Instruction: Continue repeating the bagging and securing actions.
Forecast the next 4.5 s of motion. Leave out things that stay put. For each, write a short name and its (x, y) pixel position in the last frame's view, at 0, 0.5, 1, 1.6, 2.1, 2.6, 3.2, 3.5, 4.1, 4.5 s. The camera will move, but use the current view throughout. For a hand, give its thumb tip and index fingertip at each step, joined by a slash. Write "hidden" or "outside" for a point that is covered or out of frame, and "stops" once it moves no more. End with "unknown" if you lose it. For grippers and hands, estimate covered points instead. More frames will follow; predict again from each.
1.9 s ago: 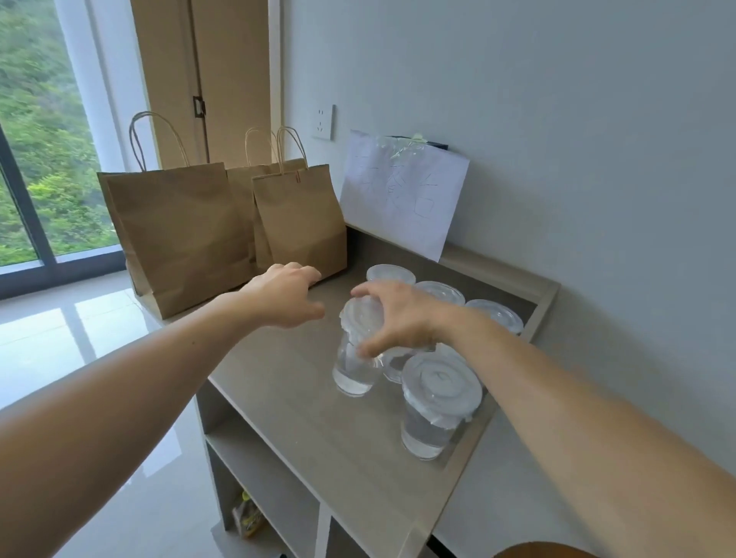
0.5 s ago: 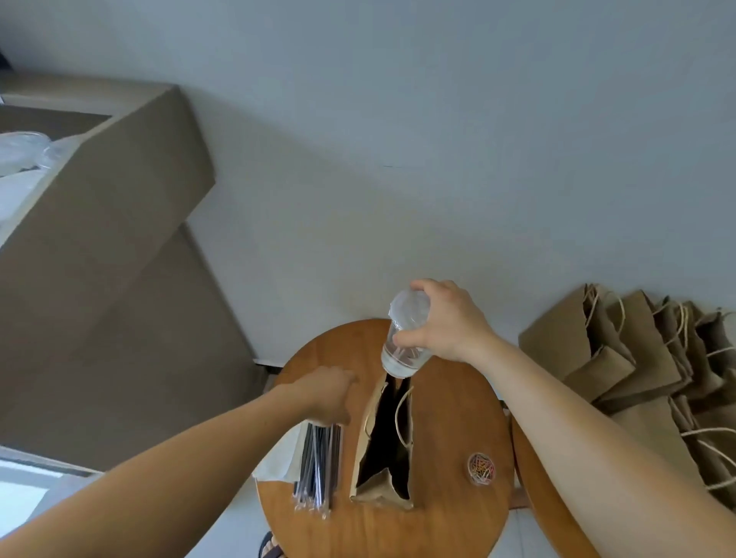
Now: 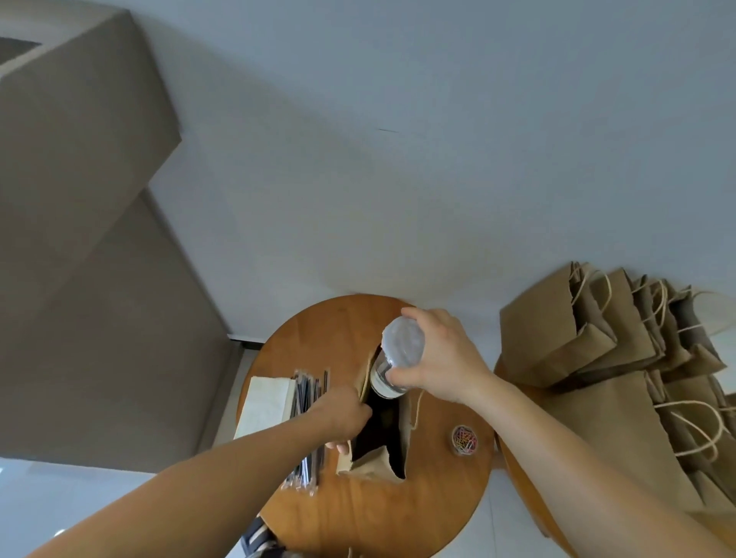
clear lidded plastic cup: (397, 357) (379, 412) (366, 403) (367, 397) hidden hidden hidden hidden hidden hidden
brown paper bag: (379, 428) (381, 405) (387, 404) (388, 406) (379, 415) stops
left hand: (363, 406)/(354, 427) (343, 411)/(345, 426) (346, 422)/(351, 425) (365, 430)/(355, 420) (255, 389)/(256, 372) (236, 413)/(233, 402) (235, 410)/(234, 403) (249, 395)/(245, 404) (256, 406)/(258, 407) (256, 395)/(260, 392)
right hand: (387, 376)/(401, 308) (376, 443)/(376, 381) (365, 430)/(370, 384) (372, 403)/(363, 405) (285, 363)/(287, 372) (265, 420)/(281, 422) (272, 416)/(276, 419) (268, 412)/(271, 416) (323, 430)/(329, 423) (316, 423)/(319, 419)

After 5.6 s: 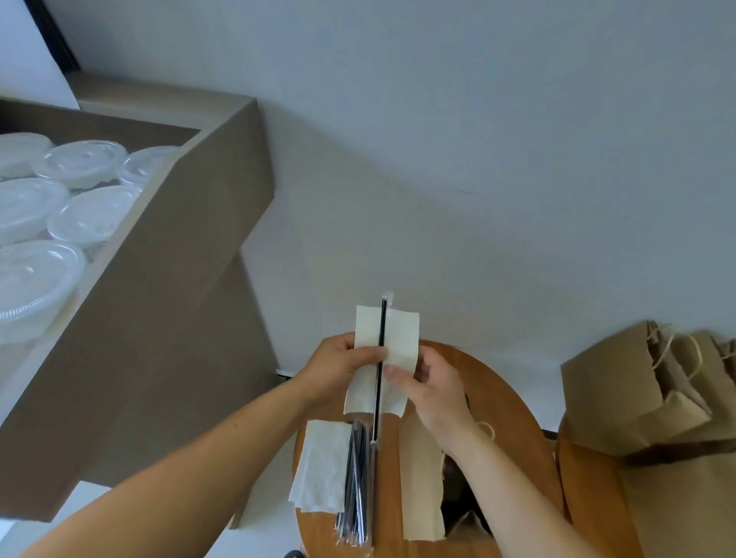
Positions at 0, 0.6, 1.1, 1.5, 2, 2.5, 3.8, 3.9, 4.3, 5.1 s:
brown paper bag: (437, 483) (437, 483) (437, 483) (445, 484) (451, 475) (450, 470) (444, 471) (445, 463) (449, 470) (456, 470)
white paper napkin: (383, 360) (460, 357) (475, 356) (462, 426) (442, 472) (436, 476) hidden hidden hidden hidden
wrapped black straw: (379, 370) (450, 360) (472, 369) (461, 420) (443, 463) (441, 480) hidden hidden hidden hidden
left hand: (382, 350)/(387, 345) (459, 317)/(461, 312) (420, 462)/(425, 431) (442, 453)/(436, 474) (413, 459)/(421, 478) (420, 468)/(426, 468) (481, 509)/(459, 464) (490, 520)/(464, 461) (448, 469)/(447, 490) (464, 445)/(464, 443)
right hand: (384, 366)/(391, 350) (444, 361)/(447, 349) (471, 366)/(478, 354) (467, 439)/(467, 436) (451, 473)/(440, 460) (437, 459)/(433, 459) (480, 442)/(453, 478) (472, 441)/(449, 483) (487, 463)/(477, 436) (492, 445)/(490, 441)

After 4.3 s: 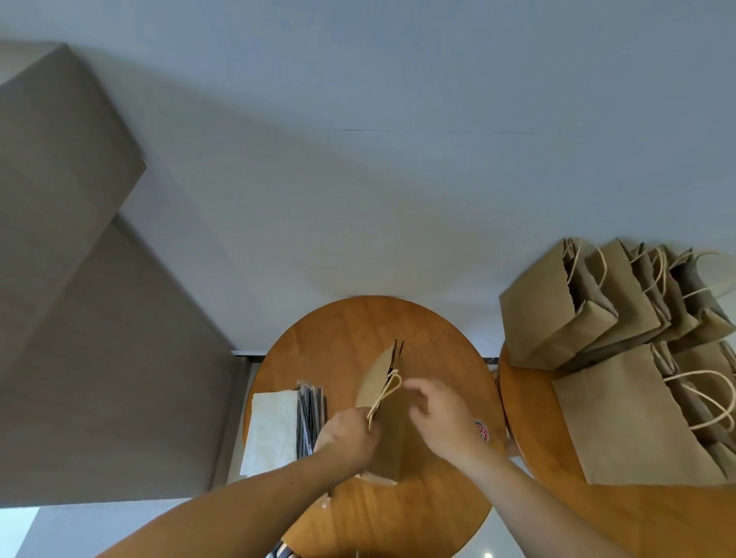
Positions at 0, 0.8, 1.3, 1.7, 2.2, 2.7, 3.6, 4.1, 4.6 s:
brown paper bag: (383, 416) (396, 412) (408, 407) (409, 398) (415, 394) (413, 401) (391, 416) stops
red paper clip: hidden hidden hidden hidden hidden (468, 409) (396, 377) (390, 373) (390, 382)
left hand: (375, 417)/(375, 436) (387, 392)/(388, 389) (386, 384)/(386, 385) (382, 385)/(375, 393) (384, 381)/(379, 393) (388, 381)/(381, 394) (383, 380)/(384, 382) stops
right hand: (410, 403)/(401, 380) (416, 386)/(415, 382) (451, 366)/(449, 352) (481, 429)/(479, 433) (470, 425)/(475, 444) (462, 413)/(467, 405) (396, 367)/(390, 359) (390, 368)/(382, 366) (389, 377)/(395, 382)

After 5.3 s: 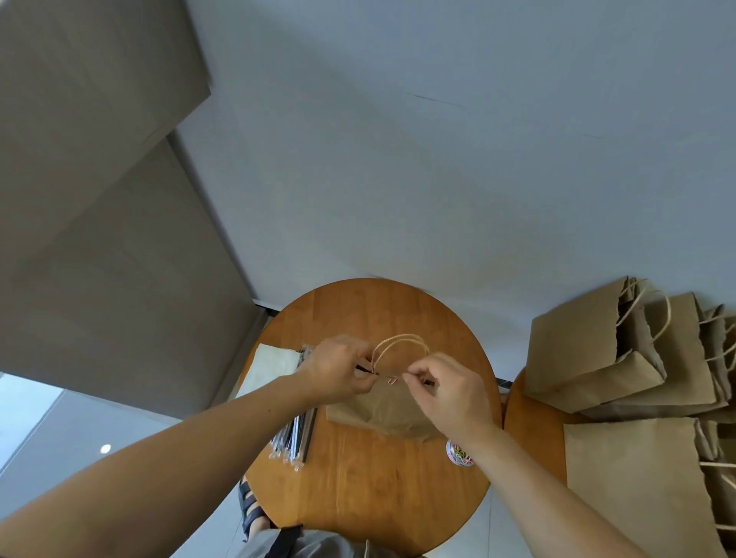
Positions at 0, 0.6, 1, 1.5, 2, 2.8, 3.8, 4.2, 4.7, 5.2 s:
brown paper bag: (385, 405) (384, 403) (324, 395) outside hidden outside outside outside outside hidden
red paper clip: (392, 380) (387, 381) (315, 351) outside hidden outside outside outside outside hidden
left hand: (380, 373)/(383, 361) (329, 371)/(333, 375) (239, 357)/(237, 380) unknown
right hand: (405, 374)/(410, 373) (439, 396)/(440, 401) (399, 356)/(397, 363) outside unknown

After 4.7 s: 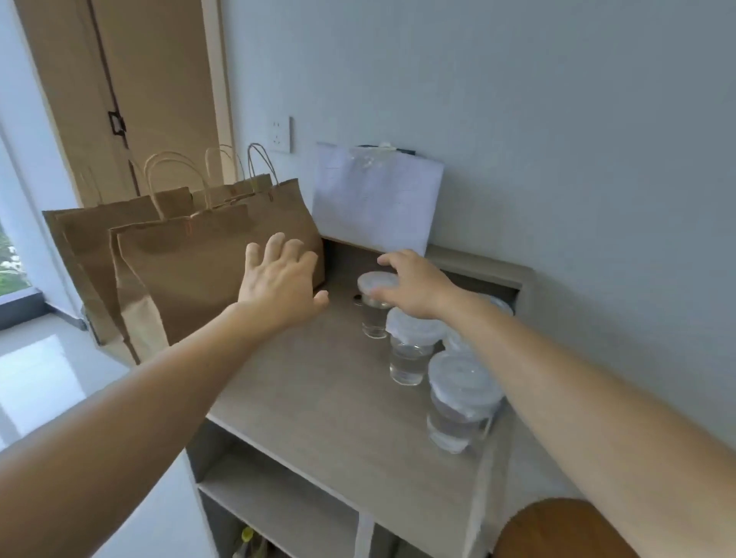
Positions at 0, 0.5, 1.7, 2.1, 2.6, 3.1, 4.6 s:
left hand: (327, 289)/(311, 259) (631, 392)/(601, 347) outside outside outside outside outside
right hand: (369, 290)/(379, 257) (672, 418)/(676, 371) outside outside outside outside outside

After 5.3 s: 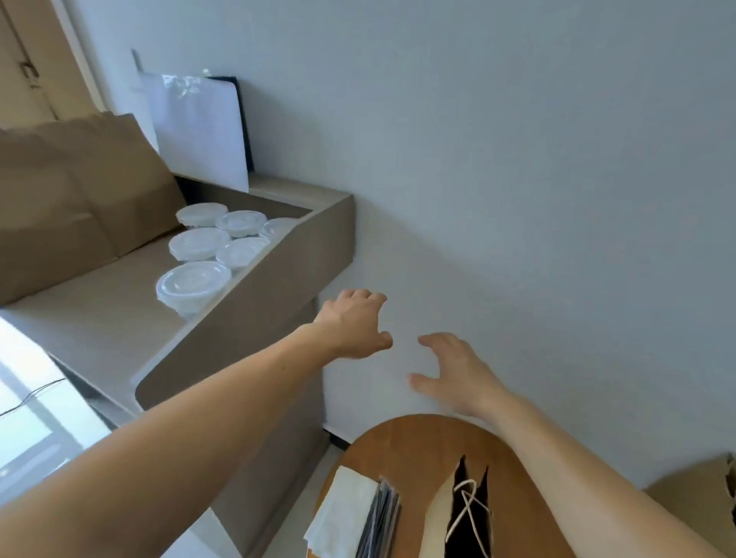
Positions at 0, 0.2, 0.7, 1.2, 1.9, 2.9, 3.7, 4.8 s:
brown paper bag: (460, 518) (460, 518) (460, 518) (460, 518) (460, 518) (460, 518) (479, 557) (487, 541)
clear lidded plastic cup: (202, 219) (202, 219) (202, 219) (199, 230) (203, 162) (499, 405) (498, 494) outside
left hand: (387, 333)/(382, 291) (304, 256)/(302, 217) (138, 244)/(130, 212) (131, 242)/(122, 219) (151, 204)/(145, 174) (432, 485)/(435, 437) (428, 512)/(422, 523) (426, 536)/(429, 527)
right hand: (405, 372)/(418, 335) (337, 302)/(351, 266) (183, 230)/(205, 206) (170, 219)/(201, 202) (177, 153)/(208, 116) (485, 397)/(522, 359) (483, 514)/(499, 450) outside/(449, 527)

